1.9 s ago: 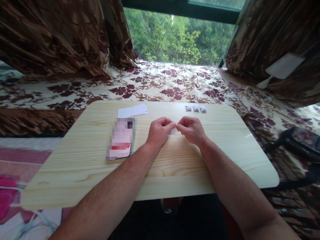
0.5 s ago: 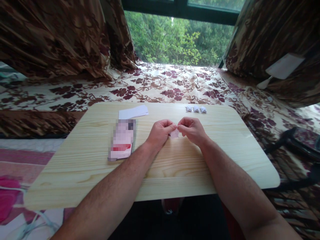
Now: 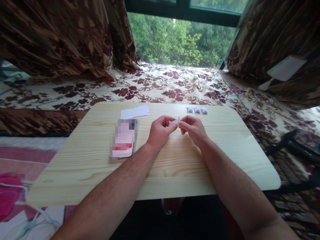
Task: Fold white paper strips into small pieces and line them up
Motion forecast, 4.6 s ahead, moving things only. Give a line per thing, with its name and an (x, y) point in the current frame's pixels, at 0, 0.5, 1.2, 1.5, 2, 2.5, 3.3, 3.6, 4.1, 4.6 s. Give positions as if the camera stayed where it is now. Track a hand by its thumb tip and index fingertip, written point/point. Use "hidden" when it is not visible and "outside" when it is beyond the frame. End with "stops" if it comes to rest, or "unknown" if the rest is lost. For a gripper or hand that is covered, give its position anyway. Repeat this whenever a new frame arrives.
small folded white paper piece: (177, 123) (178, 123) (176, 124) (177, 124) (176, 123) (175, 123) (175, 123) (174, 122) (176, 119) (203, 111)
left hand: (179, 125)/(176, 122) (180, 124)/(176, 121) (179, 124)/(174, 118) (179, 123)/(175, 122) (178, 123)/(175, 122) (179, 123)/(175, 121) (174, 120)/(171, 117) (174, 120)/(171, 117) (171, 118)/(168, 114) (178, 129)/(181, 128)
right hand: (179, 123)/(181, 125) (179, 123)/(181, 126) (177, 123)/(180, 127) (179, 123)/(182, 126) (177, 122)/(181, 126) (178, 122)/(181, 126) (177, 127)/(178, 123) (178, 126)/(179, 124) (180, 124)/(181, 123) (202, 113)/(205, 113)

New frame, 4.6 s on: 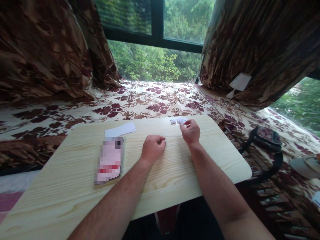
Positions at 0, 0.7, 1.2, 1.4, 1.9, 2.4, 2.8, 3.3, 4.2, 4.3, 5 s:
small folded white paper piece: (183, 123) (193, 120) stops
white paper strip: (120, 130) (120, 130) (120, 130) (120, 130) (120, 130) (120, 130) (120, 130) (120, 130) (120, 130) (120, 130) (127, 129)
left hand: (164, 141)/(166, 140) (164, 141)/(166, 141) (164, 140)/(166, 141) (164, 140)/(166, 141) (164, 140)/(166, 141) (164, 140)/(166, 141) (164, 140)/(165, 141) (164, 140)/(166, 141) (163, 141)/(166, 141) (163, 141)/(166, 141) (128, 133)/(123, 123)
right hand: (182, 124)/(185, 124) (193, 122)/(196, 122) (195, 123)/(195, 122) (194, 123)/(195, 122) (193, 122)/(194, 122) (193, 122)/(193, 121) (193, 122)/(192, 121) (194, 122)/(192, 121) (176, 129)/(175, 125) (175, 129)/(175, 127) (175, 130)/(175, 129)

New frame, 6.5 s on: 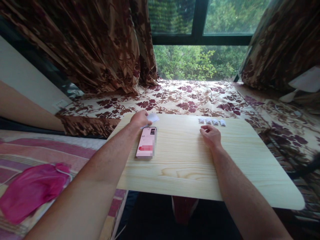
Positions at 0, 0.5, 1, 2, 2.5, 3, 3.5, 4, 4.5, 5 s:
white paper strip: (151, 117) (151, 117) (158, 111) (191, 139) (193, 139) (193, 138) (192, 139) (189, 140) (190, 141) (191, 135)
left hand: (152, 124)/(148, 117) (150, 122)/(148, 117) (158, 111)/(156, 110) (188, 128)/(187, 132) (188, 131)/(187, 134) (189, 131)/(187, 133) (187, 129)/(186, 134) (187, 127)/(186, 132) (187, 128)/(187, 131) (194, 133)/(191, 131)
right hand: (202, 129)/(201, 128) (201, 129)/(201, 128) (202, 129)/(201, 128) (195, 131)/(199, 134) (196, 130)/(197, 130) (195, 131)/(197, 128) (193, 133)/(193, 131) (189, 136)/(191, 134) (189, 136)/(192, 134) (194, 130)/(198, 126)

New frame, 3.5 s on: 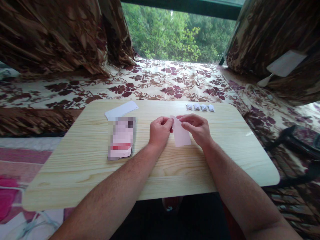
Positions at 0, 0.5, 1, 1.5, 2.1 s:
left hand: (174, 119)/(173, 125) (174, 117)/(172, 122) (174, 118)/(173, 121) (183, 123)/(179, 121) (183, 124)/(179, 125)
right hand: (181, 124)/(181, 121) (177, 128)/(179, 124) (176, 127)/(181, 124) (183, 120)/(187, 114) (182, 122)/(185, 114)

